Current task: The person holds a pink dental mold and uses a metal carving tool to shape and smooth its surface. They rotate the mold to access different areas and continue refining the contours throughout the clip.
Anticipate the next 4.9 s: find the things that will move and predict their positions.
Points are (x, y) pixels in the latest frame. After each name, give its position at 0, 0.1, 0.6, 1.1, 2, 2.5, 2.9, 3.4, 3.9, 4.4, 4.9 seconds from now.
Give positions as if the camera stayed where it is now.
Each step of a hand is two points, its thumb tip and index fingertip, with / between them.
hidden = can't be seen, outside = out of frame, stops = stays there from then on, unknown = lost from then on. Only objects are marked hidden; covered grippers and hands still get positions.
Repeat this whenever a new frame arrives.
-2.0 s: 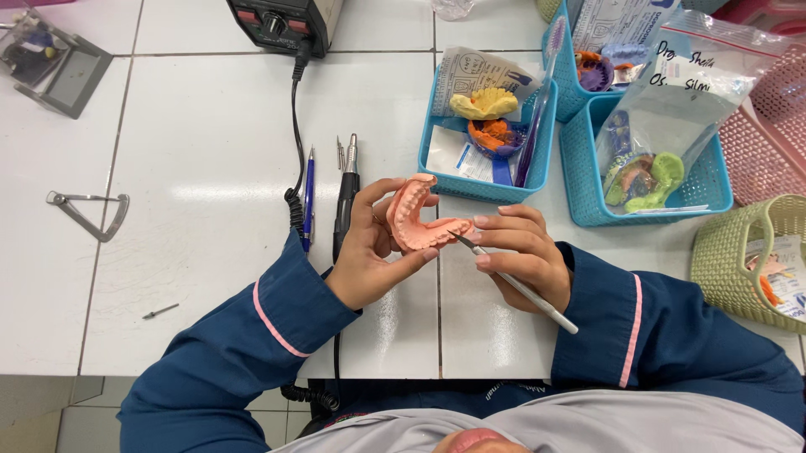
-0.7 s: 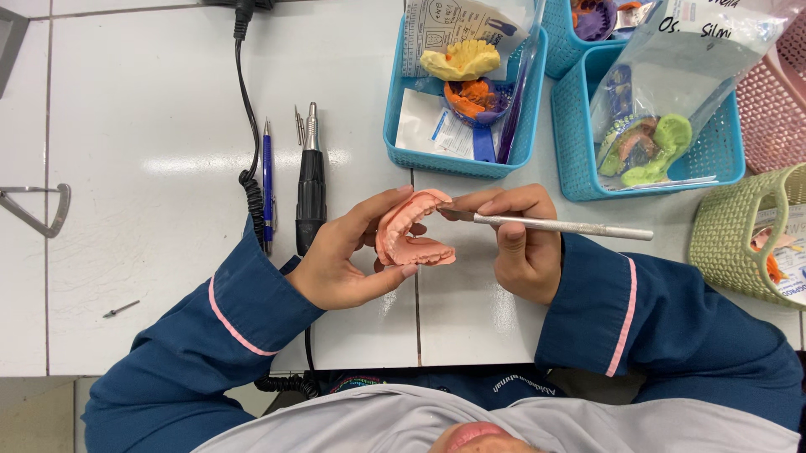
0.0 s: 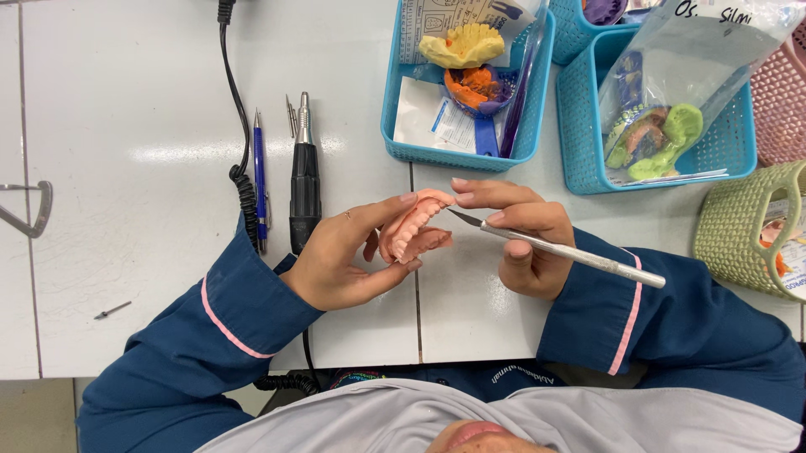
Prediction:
pink dental mold: (411, 228) (409, 227) (402, 226) (399, 230) (412, 243) (426, 248) (429, 245) (414, 233) (414, 236) (419, 248) (418, 254)
metal carving knife: (557, 248) (556, 246) (552, 236) (548, 244) (553, 249) (558, 236) (559, 234) (550, 257) (541, 285) (516, 322) (510, 329)
left hand: (411, 269)/(410, 192) (411, 263)/(409, 191) (410, 269)/(401, 182) (409, 273)/(403, 184) (411, 284)/(413, 202) (410, 281)/(433, 228) (407, 273)/(434, 230) (414, 267)/(413, 209) (409, 270)/(407, 219) (416, 275)/(418, 235) (398, 276)/(405, 247)
right hand: (511, 251)/(497, 215) (512, 252)/(498, 213) (502, 229)/(496, 200) (493, 231)/(486, 207) (501, 248)/(484, 224) (515, 241)/(490, 231) (519, 241)/(490, 238) (506, 263)/(488, 239) (496, 279)/(487, 252) (473, 316)/(473, 291) (465, 321)/(464, 299)

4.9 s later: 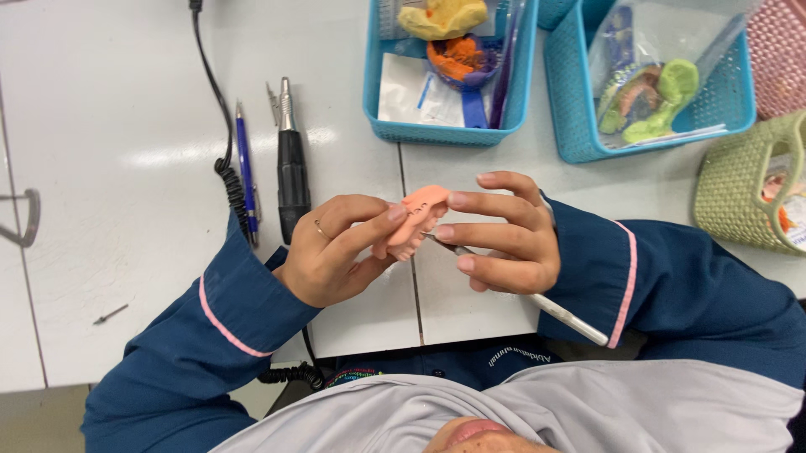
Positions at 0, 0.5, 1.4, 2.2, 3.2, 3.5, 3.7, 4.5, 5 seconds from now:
pink dental mold: (417, 220) (378, 236) (356, 229) (349, 242) (355, 210) (355, 205) (353, 199) (364, 191) (360, 188)
metal carving knife: (516, 287) (487, 298) (446, 244) (429, 244) (462, 215) (465, 209) (465, 203) (479, 198) (474, 198)
left hand: (399, 247)/(403, 212) (364, 262)/(351, 210) (329, 240)/(334, 187) (329, 235)/(339, 209) (348, 276)/(340, 170) (357, 274)/(354, 178) (357, 269)/(350, 175) (368, 254)/(367, 158) (362, 249)/(362, 157)
right hand: (470, 284)/(468, 261) (447, 308)/(443, 280) (409, 244)/(411, 226) (401, 264)/(388, 230) (421, 235)/(420, 195) (427, 228)/(425, 189) (426, 219)/(423, 186) (432, 208)/(426, 170) (428, 205)/(424, 170)

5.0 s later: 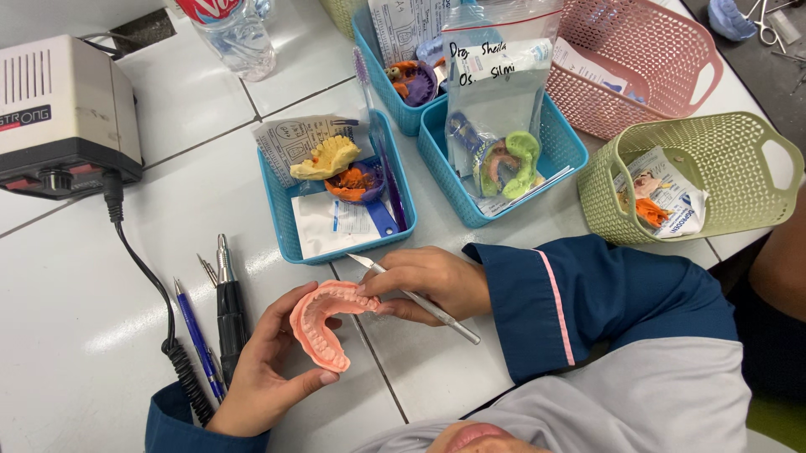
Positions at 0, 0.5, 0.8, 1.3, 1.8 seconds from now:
pink dental mold: (316, 322) (310, 327) (307, 330) (309, 322) (348, 283)
metal carving knife: (414, 297) (411, 304) (410, 309) (405, 308) (438, 284)
left hand: (337, 375)/(313, 288) (328, 380)/(305, 295) (326, 386)/(302, 299) (323, 370)/(286, 289) (364, 324)/(325, 248)
right hand: (379, 317)/(363, 292) (380, 323)/(363, 301) (379, 329)/(362, 307) (370, 327)/(356, 302) (399, 284)/(399, 265)

